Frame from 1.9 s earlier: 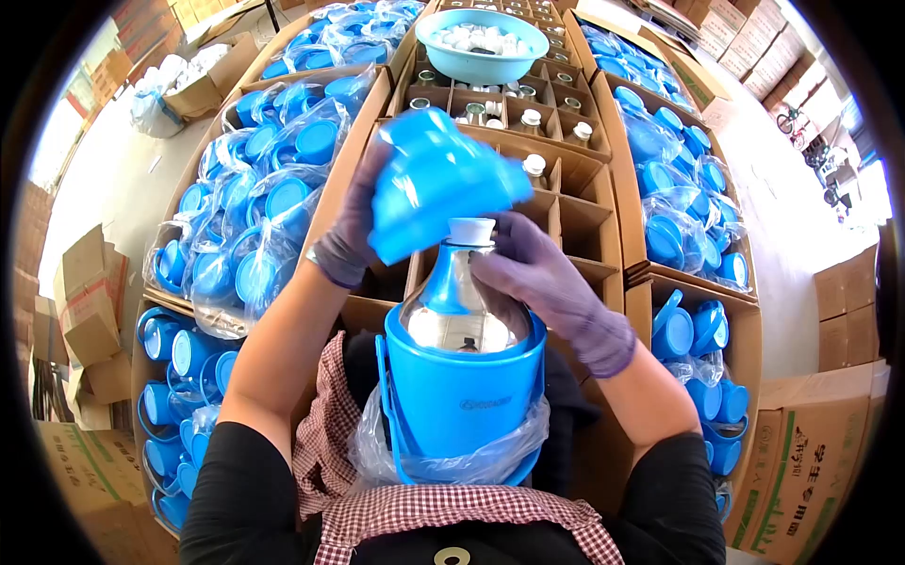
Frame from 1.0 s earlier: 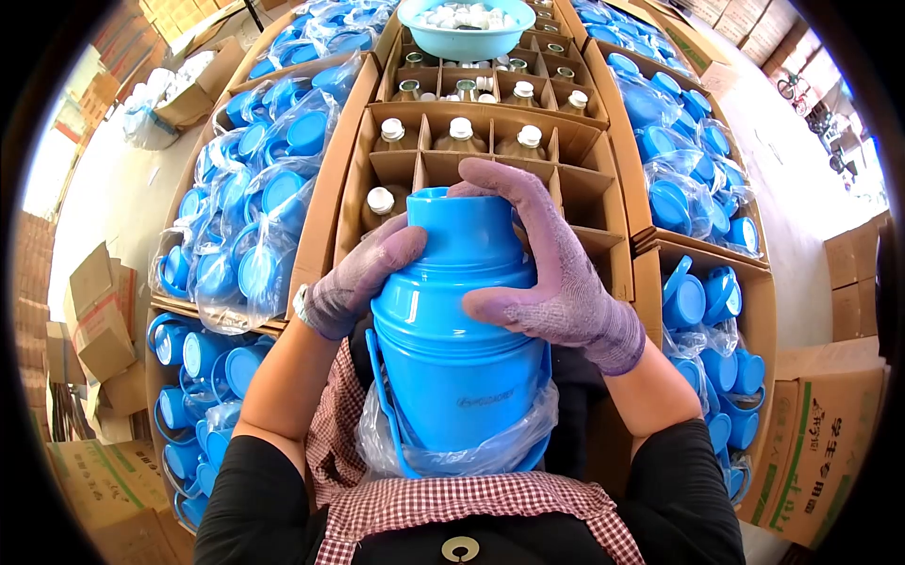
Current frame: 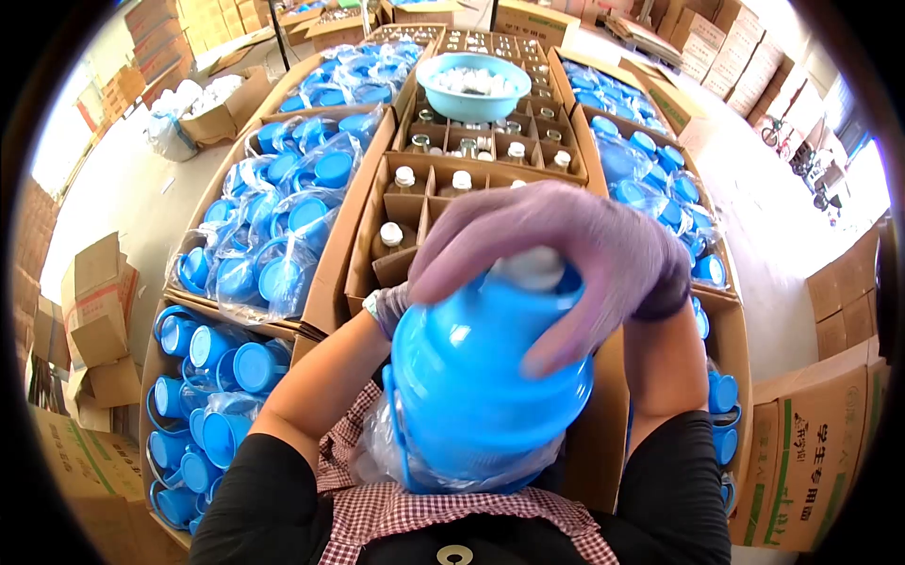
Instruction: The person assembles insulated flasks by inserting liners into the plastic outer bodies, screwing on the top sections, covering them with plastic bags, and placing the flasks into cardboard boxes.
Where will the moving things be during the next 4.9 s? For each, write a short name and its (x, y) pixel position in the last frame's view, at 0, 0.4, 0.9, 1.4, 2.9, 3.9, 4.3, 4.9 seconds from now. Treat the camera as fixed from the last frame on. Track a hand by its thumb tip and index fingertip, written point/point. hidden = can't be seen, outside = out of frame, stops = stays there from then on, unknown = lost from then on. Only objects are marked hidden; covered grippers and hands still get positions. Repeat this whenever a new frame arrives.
blue flask body in plastic bag: (467, 424) (452, 467) (381, 524) (397, 514) (438, 500) (403, 412) (434, 365) (437, 354)
blue flask top section: (495, 339) (486, 420) outside (436, 551) outside (234, 281) (192, 246) (222, 235)
silver glass liner with white stopper: (530, 268) (540, 348) hidden hidden outside hidden hidden hidden
left hand: (459, 259)/(471, 244) (436, 506)/(393, 357) outside/(394, 402) (363, 494)/(418, 347) outside/(381, 398) (231, 356)/(286, 315) (259, 374)/(270, 313) (267, 376)/(302, 333)
right hand: (514, 357)/(433, 269) (475, 416)/(522, 293) outside (457, 557)/(413, 500) outside/(495, 550) (558, 512)/(584, 512) (565, 436)/(529, 407) (543, 421)/(536, 385)

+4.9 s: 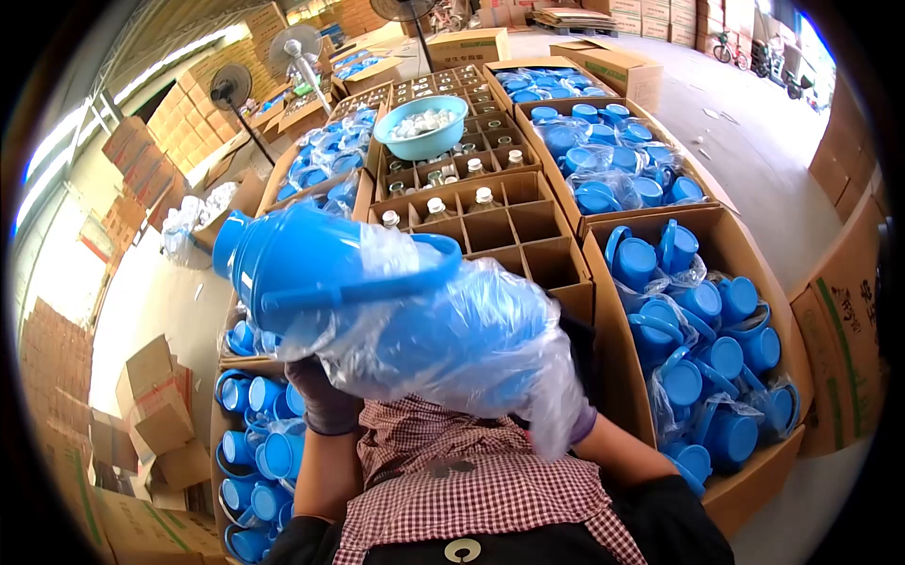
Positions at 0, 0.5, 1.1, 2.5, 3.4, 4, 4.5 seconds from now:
blue flask body in plastic bag: (410, 311) (405, 301) (423, 307) (733, 274) (711, 246) (711, 234) (712, 248)
blue flask top section: (252, 254) (246, 244) (267, 252) (791, 314) hidden hidden hidden
left hand: (291, 341)/(311, 310) (292, 326)/(314, 298) (319, 339)/(334, 311) (745, 402)/(758, 387) (588, 343)/(597, 323) stops
right hand: (517, 346)/(506, 322) (507, 355)/(499, 333) (510, 346)/(501, 328) (765, 320)/(802, 297) (716, 225)/(712, 202) (711, 234)/(727, 211) (667, 241)/(683, 241)

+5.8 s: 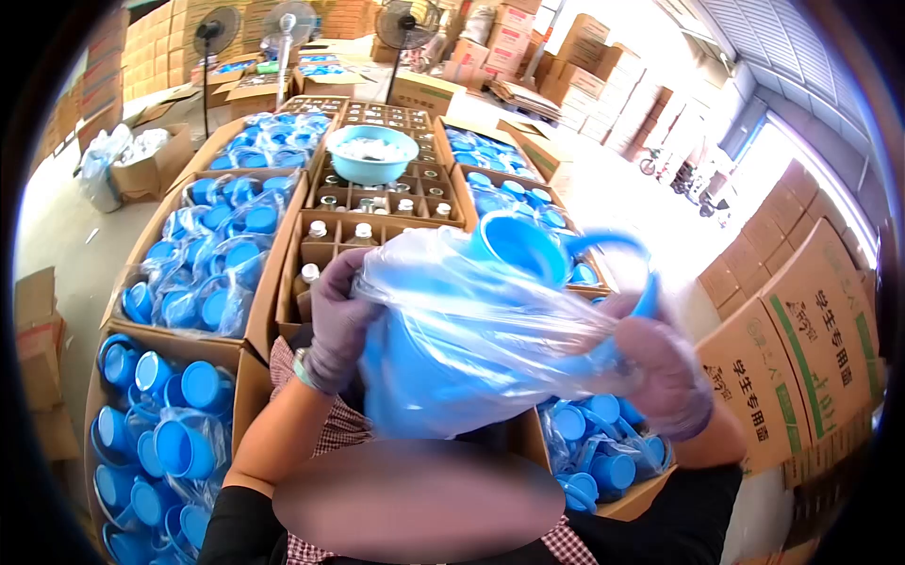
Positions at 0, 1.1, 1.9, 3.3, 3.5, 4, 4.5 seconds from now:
blue flask body in plastic bag: (460, 346) (381, 342) (379, 365) stops
blue flask top section: (512, 257) (380, 262) (379, 273) (326, 241) (307, 223) (298, 246) (358, 217)
silver glass liner with white stopper: (408, 242) (408, 242) (408, 242) (400, 234) (416, 186) (401, 197) (378, 274)
left hand: (387, 298)/(380, 254) (340, 271)/(358, 269) (354, 290)/(350, 294) (306, 218)/(325, 222) (276, 205)/(312, 200) (321, 181)/(351, 186) (328, 187)/(361, 194)
right hand: (625, 326)/(588, 317) (383, 326)/(391, 269) (418, 302)/(414, 311) (398, 234)/(406, 218) (424, 173)/(435, 148) (424, 103)/(420, 95) (380, 252)/(381, 246)

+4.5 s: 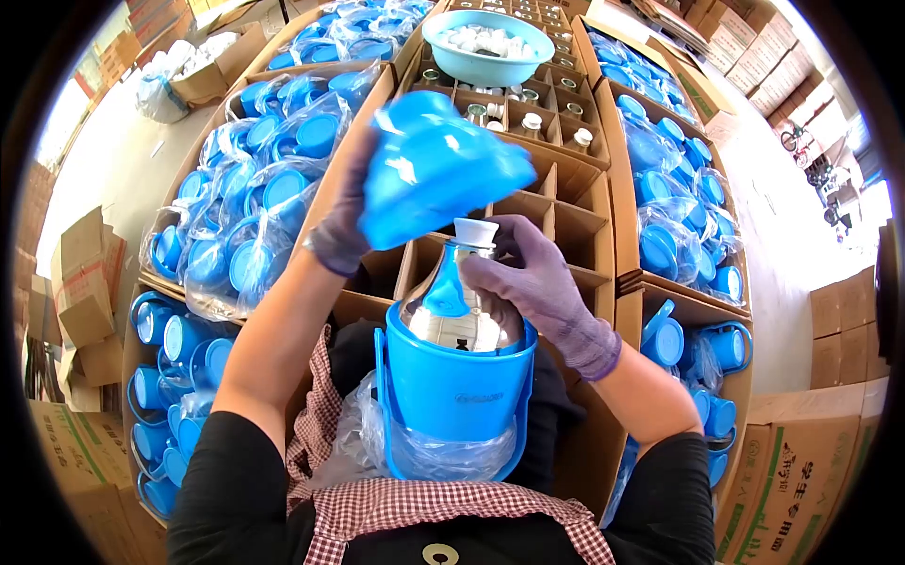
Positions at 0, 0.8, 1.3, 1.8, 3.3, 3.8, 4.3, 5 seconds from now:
blue flask body in plastic bag: (455, 395) (451, 398) (450, 403) (443, 478) (480, 458) (451, 484) stops
blue flask top section: (438, 169) (469, 287) (470, 291) (516, 481) (633, 432) (583, 499) (572, 485) (583, 518)
silver glass liner with white stopper: (460, 304) (472, 223) (476, 226) (521, 358) hidden hidden (657, 486) (677, 509)
left hand: (362, 123)/(446, 127) (439, 256)/(476, 240) (479, 303)/(452, 243) (404, 256)/(457, 242) outside/(436, 495) outside/(416, 507) outside/(374, 489) (374, 487)/(362, 401)
right hand: (467, 265)/(478, 233) (483, 285)/(493, 195) (552, 303)/(502, 239) (534, 557)/(406, 492) (613, 489)/(641, 412) outside/(603, 501) (518, 554)/(550, 494) outside/(602, 561)

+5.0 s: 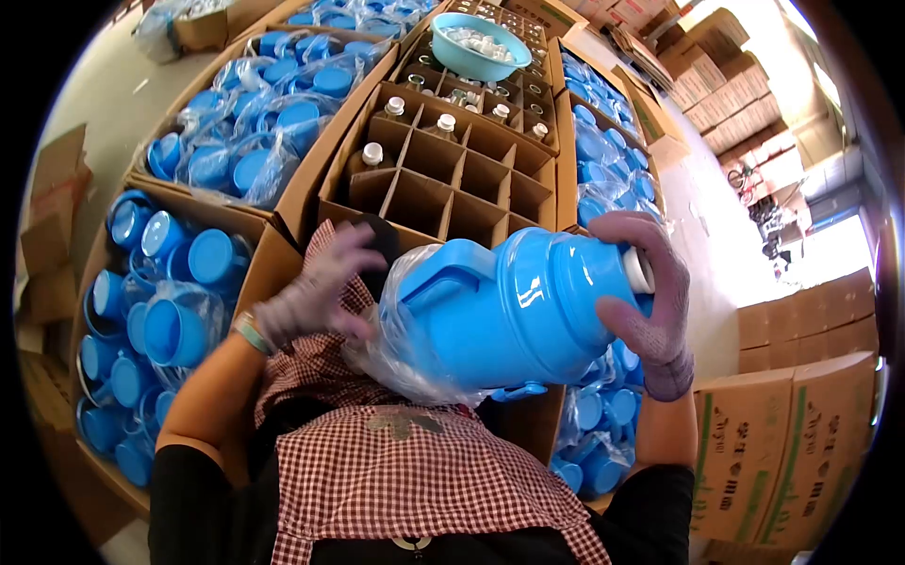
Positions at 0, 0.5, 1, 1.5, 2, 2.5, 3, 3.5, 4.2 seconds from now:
blue flask body in plastic bag: (452, 318) (438, 229) (417, 244) (443, 231) (451, 220) (448, 220) (436, 239) (436, 274) (554, 247)
blue flask top section: (573, 297) (290, 15) (304, 92) (329, 65) (353, 57) (354, 59) (321, 62) (343, 146) (612, 394)
silver glass liner with white stopper: (636, 270) hidden hidden hidden hidden hidden hidden (298, 46) hidden
left hand: (372, 341)/(380, 248) (250, 183)/(297, 149) (243, 206)/(288, 175) (280, 200)/(326, 173) (298, 202)/(343, 175) (322, 226)/(370, 198) (295, 220)/(336, 203) (264, 231)/(315, 197) (614, 359)/(639, 359)
right hand: (598, 312)/(605, 237) (695, 280)/(718, 249) (548, 312)/(573, 285) (497, 329)/(535, 277) (523, 344)/(541, 293) (577, 317)/(554, 285) (505, 341)/(508, 303) (539, 315)/(543, 286) (622, 409)/(614, 384)

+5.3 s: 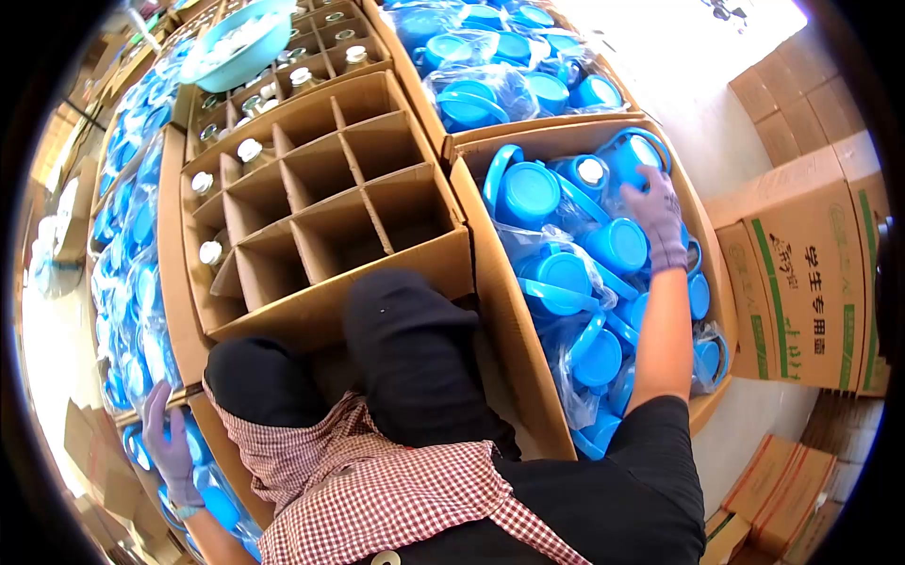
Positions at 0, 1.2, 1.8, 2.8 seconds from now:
blue flask in plastic bag: hidden (607, 251) (614, 261) (264, 476)
left hand: (172, 412)/(165, 387) (198, 392)/(196, 364) (195, 432)/(188, 405) (301, 496)/(285, 419)
right hand: (620, 188)/(637, 167) (633, 247)/(637, 243) (645, 268)/(651, 244) (267, 541)/(231, 523)

